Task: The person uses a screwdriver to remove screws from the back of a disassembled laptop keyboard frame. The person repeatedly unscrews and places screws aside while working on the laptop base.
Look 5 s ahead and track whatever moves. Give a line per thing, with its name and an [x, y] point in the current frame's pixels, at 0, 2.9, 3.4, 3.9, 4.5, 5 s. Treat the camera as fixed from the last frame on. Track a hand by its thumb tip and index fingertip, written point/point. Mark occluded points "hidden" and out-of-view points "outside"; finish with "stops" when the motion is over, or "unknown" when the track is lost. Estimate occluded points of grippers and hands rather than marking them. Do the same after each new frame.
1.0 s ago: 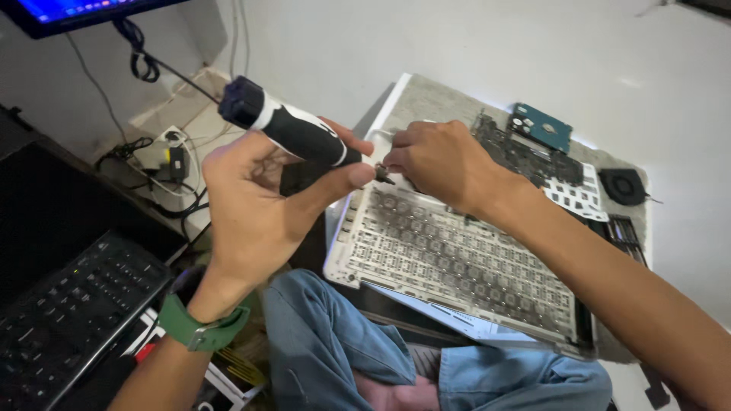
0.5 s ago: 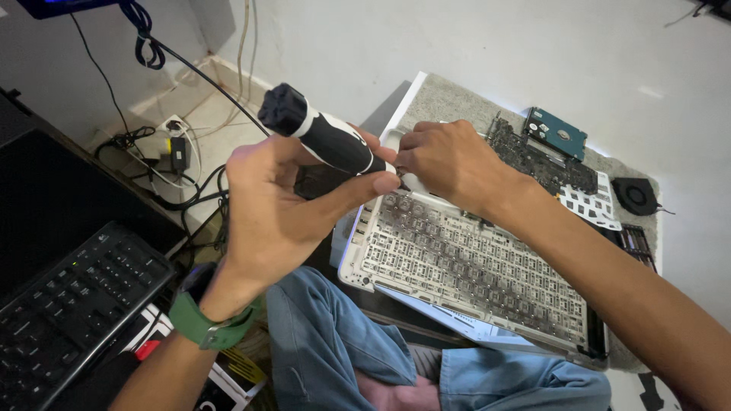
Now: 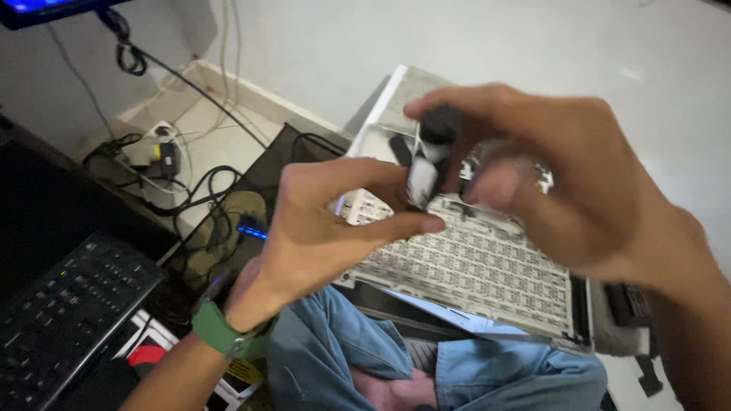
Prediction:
black and white screwdriver: [428, 166] hidden hidden [672, 377] [643, 355] [611, 339]
silver-backed laptop keyboard: [463, 260] [435, 304] [437, 316] [433, 290] [450, 264] [467, 263]
left hand: [437, 232]/[427, 191] [425, 350]/[412, 341] [420, 376]/[423, 374] [410, 344]/[416, 339] [393, 253]/[372, 221] [379, 229]/[364, 210]

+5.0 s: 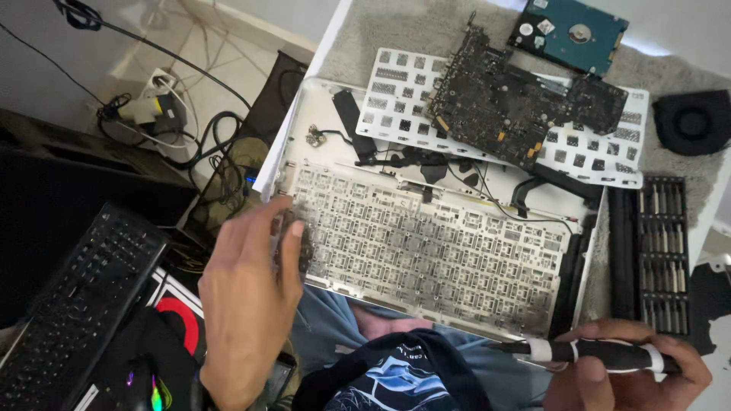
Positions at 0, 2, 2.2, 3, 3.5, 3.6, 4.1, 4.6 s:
black and white screwdriver: [594, 354] [596, 358] [596, 364] [631, 377] [667, 390] [676, 391] [661, 369] [640, 350]
silver-backed laptop keyboard: [423, 253] [408, 244] stops
left hand: [295, 229]/[284, 203] [220, 353]/[214, 328] [417, 379]/[417, 381] [439, 321]/[457, 360] [456, 325]/[486, 364] [458, 325]/[468, 357] [499, 342]/[499, 352] [494, 343]/[475, 380]
right hand: [595, 353]/[653, 346] [601, 358]/[660, 347] [602, 367]/[661, 351] [644, 386]/[712, 375] [673, 388]/outside [688, 390]/outside [648, 363]/outside [619, 339]/[727, 357]

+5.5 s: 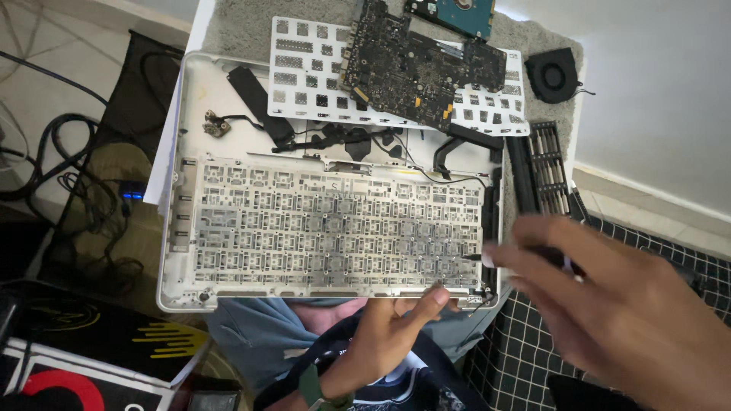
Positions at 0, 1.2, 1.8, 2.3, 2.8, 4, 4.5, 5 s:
black and white screwdriver: [543, 258] [520, 242] [521, 250] [508, 256] [439, 235] outside outside outside
left hand: [442, 295]/[417, 331] [494, 269]/[499, 256] [512, 271]/[513, 227] [507, 272]/[490, 240] [475, 282]/[458, 244] outside/[29, 382] [73, 379]/[45, 351] [92, 378]/[62, 355]
right hand: [531, 296]/[495, 254] [516, 304]/[486, 246] [593, 292]/[504, 245] [538, 293]/[496, 239] [566, 262]/[543, 213] [236, 112]/[204, 128] [224, 118]/[233, 122] [222, 118]/[227, 127]

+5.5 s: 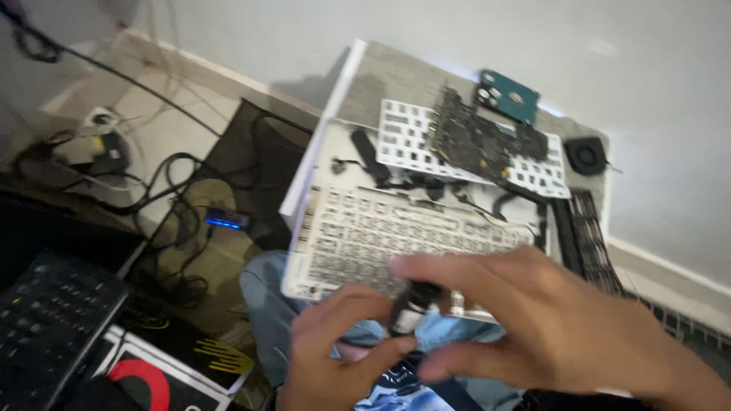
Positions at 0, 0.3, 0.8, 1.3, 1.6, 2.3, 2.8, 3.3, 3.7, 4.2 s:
black and white screwdriver: [411, 308] [571, 308] [591, 228] [618, 247] [625, 295] [545, 291] [545, 283] [551, 281] [556, 278] [563, 284]
silver-backed laptop keyboard: [417, 245] [417, 245] [417, 245] [417, 245] [417, 245] [431, 254] [441, 257] [493, 242] [398, 266] [412, 252]
left hand: [417, 338]/[399, 313] [504, 344]/[487, 276] [506, 312]/[488, 239] [486, 292]/[460, 233] [434, 250]/[405, 206] [436, 239]/[401, 195] [404, 197]/[388, 154] [492, 340]/[495, 246] [367, 313]/[381, 238] [421, 301]/[402, 247]
right hand: [438, 371]/[401, 258] [553, 337]/[562, 285] [578, 242]/[620, 203] [612, 254]/[615, 232] [619, 296]/[626, 278] [544, 299]/[577, 257] [547, 288]/[578, 247] [563, 283]/[588, 243] [564, 285]/[589, 241] [571, 293]/[592, 248]

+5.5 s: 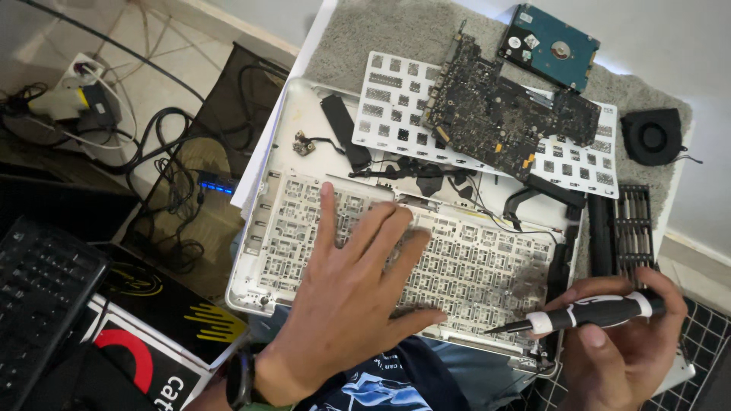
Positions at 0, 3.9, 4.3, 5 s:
black and white screwdriver: [583, 314] [676, 334] hidden hidden
silver laptop top case: [411, 219] [411, 219] [415, 173] hidden
left hand: [451, 317]/[422, 236] [365, 284]/[380, 284] [381, 380]/[377, 387] [407, 376]/[412, 381]
right hand: [592, 325]/[640, 275] [606, 368]/[624, 276] [557, 309]/[549, 272] unknown

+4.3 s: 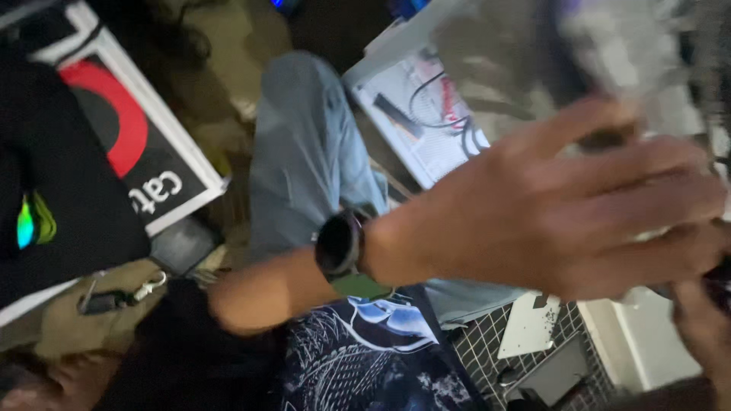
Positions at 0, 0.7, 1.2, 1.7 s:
silver laptop top case: [645, 74] hidden hidden outside
left hand: [690, 224]/[706, 226] [476, 270]/[486, 274] [502, 267]/[518, 265] [678, 146]/[719, 151]

